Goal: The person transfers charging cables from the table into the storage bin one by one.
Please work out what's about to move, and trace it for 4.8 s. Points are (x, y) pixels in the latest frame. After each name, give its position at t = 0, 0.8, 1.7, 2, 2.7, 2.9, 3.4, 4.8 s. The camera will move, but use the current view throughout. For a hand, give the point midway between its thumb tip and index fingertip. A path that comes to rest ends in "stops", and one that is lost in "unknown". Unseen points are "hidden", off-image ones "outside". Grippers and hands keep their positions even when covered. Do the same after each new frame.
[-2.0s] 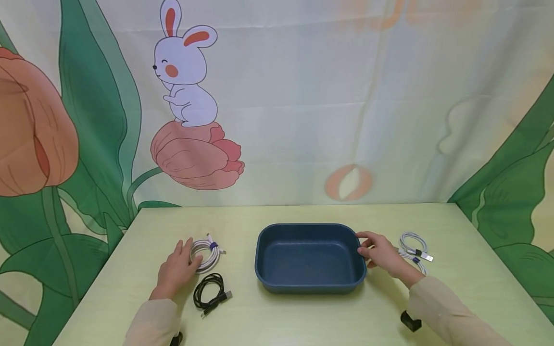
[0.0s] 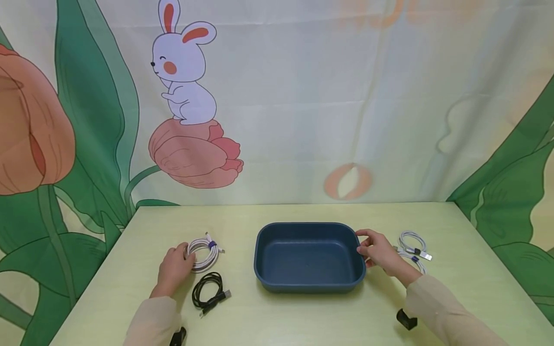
thick coiled white cable with purple strap: (202, 255) (201, 255) (201, 255) (201, 255) (202, 254) (202, 254) (203, 254) (218, 242)
left hand: (194, 240) (192, 241) (192, 244) (192, 243) (193, 241) (193, 242) (195, 241) (208, 229)

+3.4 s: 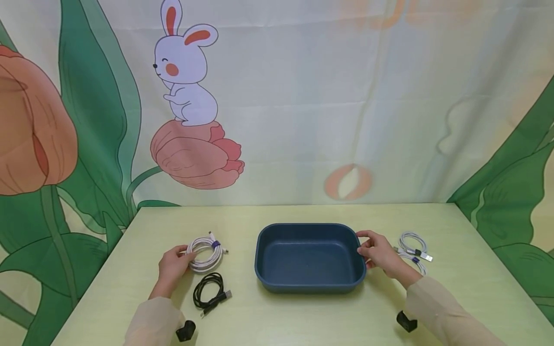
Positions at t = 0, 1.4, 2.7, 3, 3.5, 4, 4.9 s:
thick coiled white cable with purple strap: (204, 255) (219, 242) (233, 237) (235, 236) (242, 236) (248, 236) (262, 240)
left hand: (196, 242) (209, 230) (222, 224) (224, 224) (230, 223) (236, 223) (249, 225)

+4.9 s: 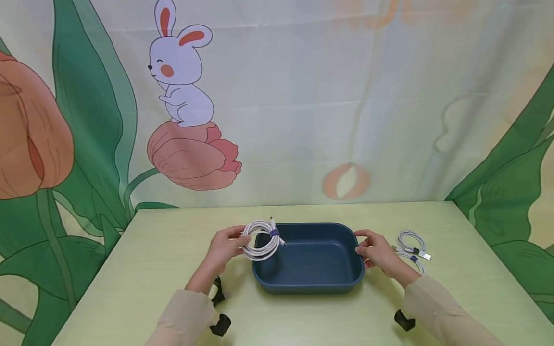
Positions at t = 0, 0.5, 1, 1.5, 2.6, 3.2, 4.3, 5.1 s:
thick coiled white cable with purple strap: (261, 240) (265, 242) (272, 242) (276, 243) (284, 244) (288, 245) (295, 249) (297, 251)
left hand: (247, 226) (252, 227) (257, 226) (261, 227) (270, 227) (273, 229) (279, 232) (281, 234)

